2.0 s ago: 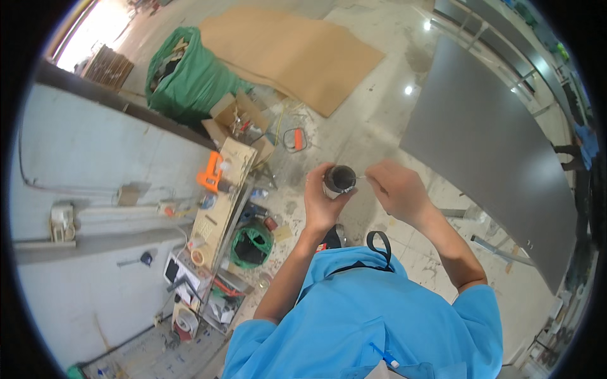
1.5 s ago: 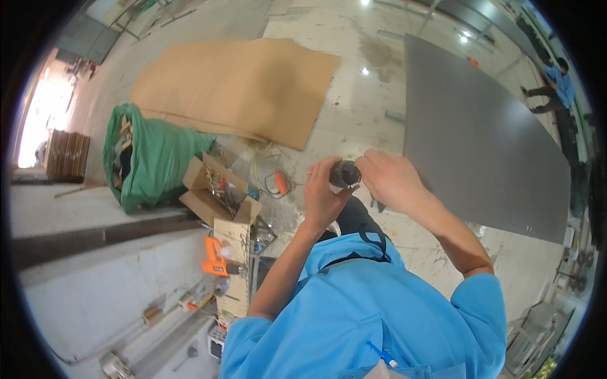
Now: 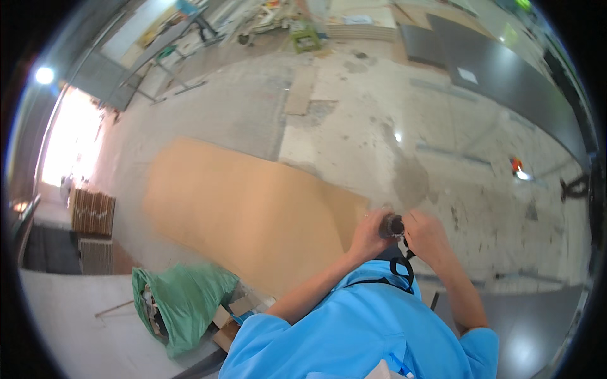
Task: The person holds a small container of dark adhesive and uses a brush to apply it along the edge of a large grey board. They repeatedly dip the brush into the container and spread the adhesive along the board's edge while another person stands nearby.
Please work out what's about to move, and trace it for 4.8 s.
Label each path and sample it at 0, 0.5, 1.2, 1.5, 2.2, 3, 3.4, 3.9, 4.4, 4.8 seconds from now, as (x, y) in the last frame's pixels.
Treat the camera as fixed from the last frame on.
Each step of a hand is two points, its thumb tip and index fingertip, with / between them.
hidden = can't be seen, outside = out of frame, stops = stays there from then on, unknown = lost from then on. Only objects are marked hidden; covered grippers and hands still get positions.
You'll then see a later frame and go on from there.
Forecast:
small jar of dark adhesive: (392, 226) (355, 122) (252, 78) (223, 78) (172, 81) (145, 86) (140, 87) (133, 89) (126, 92) (120, 99)
black cloth rag: (409, 251) hidden hidden hidden (174, 71) hidden hidden hidden hidden hidden
left hand: (396, 238)/(392, 213) (366, 129)/(350, 113) (261, 79)/(247, 74) (230, 76)/(220, 75) (175, 78)/(170, 81) (148, 84)/(144, 85) (142, 86)/(139, 87) (134, 88)/(132, 88) (128, 91)/(125, 92) (121, 98)/(119, 98)
right hand: (406, 229)/(407, 226) (368, 116)/(367, 111) (256, 66)/(255, 65) (224, 70)/(223, 69) (172, 74)/(170, 73) (145, 81)/(144, 81) (139, 83)/(139, 82) (131, 85)/(131, 84) (125, 89)/(125, 89) (120, 95)/(120, 95)

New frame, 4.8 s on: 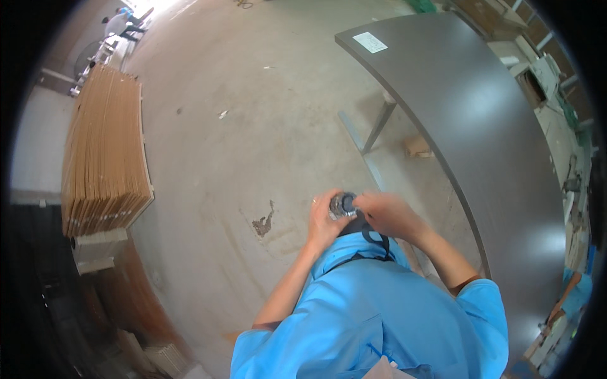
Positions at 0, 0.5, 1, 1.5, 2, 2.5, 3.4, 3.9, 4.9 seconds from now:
small jar of dark adhesive: (343, 205) (298, 102) (287, 55) (278, 54) (275, 58) (279, 59) (271, 54) (273, 58) (272, 60)
thin small brush: hidden (307, 95) (288, 52) (276, 52) (268, 57) (324, 61) (334, 60) (339, 60) (328, 58)
black cloth rag: hidden (302, 101) (280, 55) (261, 53) (258, 56) (305, 70) (345, 75) (352, 81) hidden
left hand: (352, 216)/(341, 192) (301, 112)/(297, 88) (286, 64)/(291, 46) (274, 59)/(287, 47) (270, 63)/(284, 52) (273, 67)/(288, 55) (265, 63)/(280, 52) (265, 66)/(280, 55) (266, 67)/(280, 57)
right hand: (368, 210)/(366, 210) (313, 98)/(311, 94) (290, 56)/(291, 53) (274, 57)/(278, 52) (266, 59)/(269, 59) (321, 61)/(325, 66) (333, 64)/(334, 61) (338, 74)/(338, 70) (327, 65)/(328, 64)

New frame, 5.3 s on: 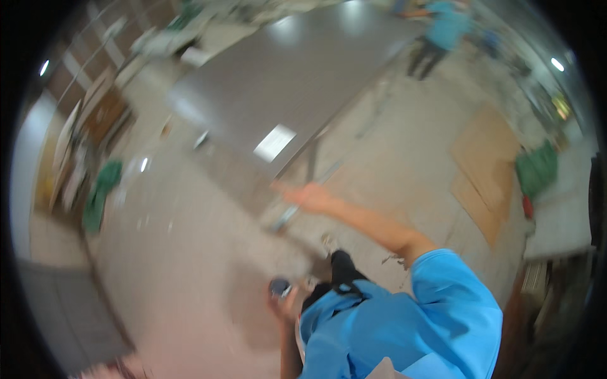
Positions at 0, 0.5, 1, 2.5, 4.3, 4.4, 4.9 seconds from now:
small jar of dark adhesive: (280, 288) (274, 274) (280, 279) (282, 278) (166, 259) (164, 254) (140, 237)
thin small brush: hidden hidden hidden hidden (215, 229) (212, 228) (192, 228)
black cloth rag: hidden hidden hidden hidden (226, 254) (222, 252) (203, 236)
left hand: (297, 286)/(273, 277) (290, 279)/(267, 265) (295, 282)/(273, 271) (297, 280)/(275, 270) (178, 265)/(163, 252) (175, 259)/(161, 245) (147, 245)/(141, 228)
right hand: (289, 200)/(278, 186) (285, 202)/(270, 195) (297, 200)/(295, 199) (296, 200)/(293, 198) (221, 235)/(223, 234) (218, 233)/(220, 232) (194, 234)/(198, 233)

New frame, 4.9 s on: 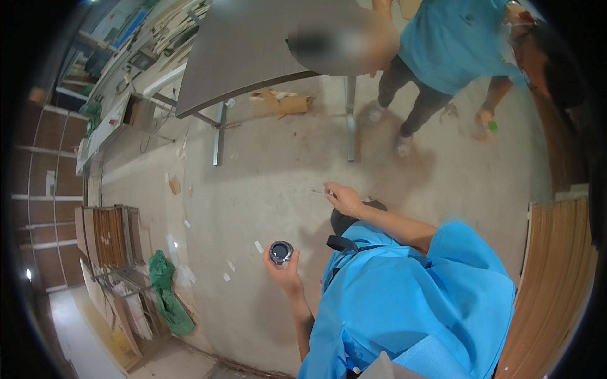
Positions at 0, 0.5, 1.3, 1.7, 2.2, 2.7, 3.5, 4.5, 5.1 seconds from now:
small jar of dark adhesive: (281, 253) (238, 236) (183, 204) (169, 187) (155, 169) (151, 170) (126, 147) (125, 92) (145, 48)
thin small brush: (319, 191) (288, 172) (195, 129) (205, 128) (175, 144) (151, 148) (126, 135) (125, 84) (147, 40)
black cloth rag: (334, 190) (304, 198) hidden hidden (174, 168) (156, 165) (135, 142) (128, 85) (152, 42)
left hand: (298, 251)/(273, 243) (250, 237)/(230, 230) (190, 201)/(180, 197) (174, 189)/(168, 180) (158, 174)/(154, 162) (152, 180)/(152, 162) (126, 154)/(128, 141) (126, 96)/(127, 87) (144, 52)/(148, 44)
right hand: (327, 195)/(328, 191) (294, 179)/(296, 175) (206, 124)/(203, 123) (214, 127)/(210, 125) (175, 151)/(179, 150) (150, 155)/(153, 154) (133, 129)/(134, 132) (130, 78)/(130, 79) (179, 25)/(182, 26)

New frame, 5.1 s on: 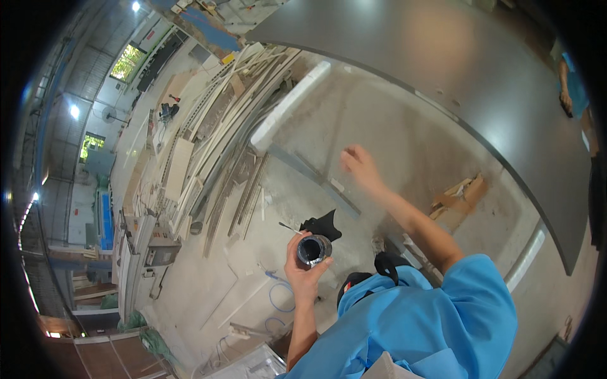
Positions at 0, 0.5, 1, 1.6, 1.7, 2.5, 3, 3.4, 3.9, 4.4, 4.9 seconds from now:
small jar of dark adhesive: (313, 250) (291, 180) (287, 128) (293, 107) (293, 110) (395, 142) (315, 65) (161, 50) outside (190, 8) (186, 30)
thin small brush: (289, 227) (275, 160) (270, 116) (279, 92) (288, 92) (409, 105) (338, 1) (167, 24) outside (190, 2) (186, 26)
black cloth rag: (322, 226) (298, 162) (292, 113) (305, 94) (306, 97) (423, 152) (366, 92) (163, 55) outside (201, 3) (193, 26)
flat metal scraper blade: hidden hidden (331, 25) (329, 22) (331, 20) (506, 331) outside (202, 143) outside (239, 5) (217, 26)
left hand: (332, 259)/(307, 235) (306, 190)/(289, 168) (302, 133)/(284, 118) (310, 113)/(292, 96) (309, 118)/(291, 100) (390, 171)/(411, 131) (296, 112)/(344, 45) (154, 68)/(170, 36) outside (191, 8)/(194, 6) (186, 31)/(188, 29)
right hand: (343, 154)/(342, 154) (336, 62)/(338, 56) (335, 30)/(328, 23) (333, 24)/(331, 19) (331, 23)/(330, 20) (498, 332)/(504, 316) outside (199, 137)/(219, 134) outside (238, 3)/(247, 2) (216, 24)/(223, 22)

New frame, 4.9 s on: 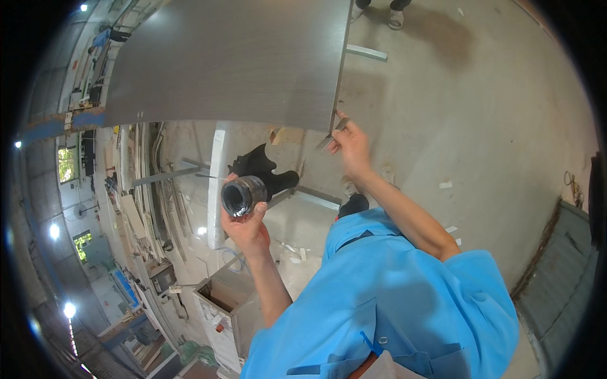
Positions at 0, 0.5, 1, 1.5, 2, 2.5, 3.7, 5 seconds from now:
small jar of dark adhesive: (244, 196) (193, 276) (273, 301) (300, 311) (324, 316) (340, 323) (410, 329) (494, 371)
thin small brush: (210, 177) (172, 265) (247, 293) (273, 304) (299, 312) (317, 321) (400, 330) outside
black cloth rag: (259, 168) (199, 262) (284, 283) (312, 294) (336, 299) (353, 307) (426, 311) (505, 357)
flat metal scraper blade: (332, 134) (260, 220) (346, 237) (371, 234) (395, 247) (400, 251) (437, 251) (557, 265)
left hand: (265, 205)/(229, 181) (208, 282)/(187, 262) (293, 307)/(261, 286) (320, 316)/(288, 297) (343, 321)/(312, 304) (359, 326)/(328, 311) (424, 330)/(404, 318) (502, 363)/(494, 369)
right hand: (333, 131)/(335, 114) (261, 219)/(265, 203) (345, 235)/(347, 212) (372, 237)/(372, 215) (395, 249)/(397, 223) (405, 239)/(401, 243) (434, 256)/(435, 255) (558, 269)/(556, 258)

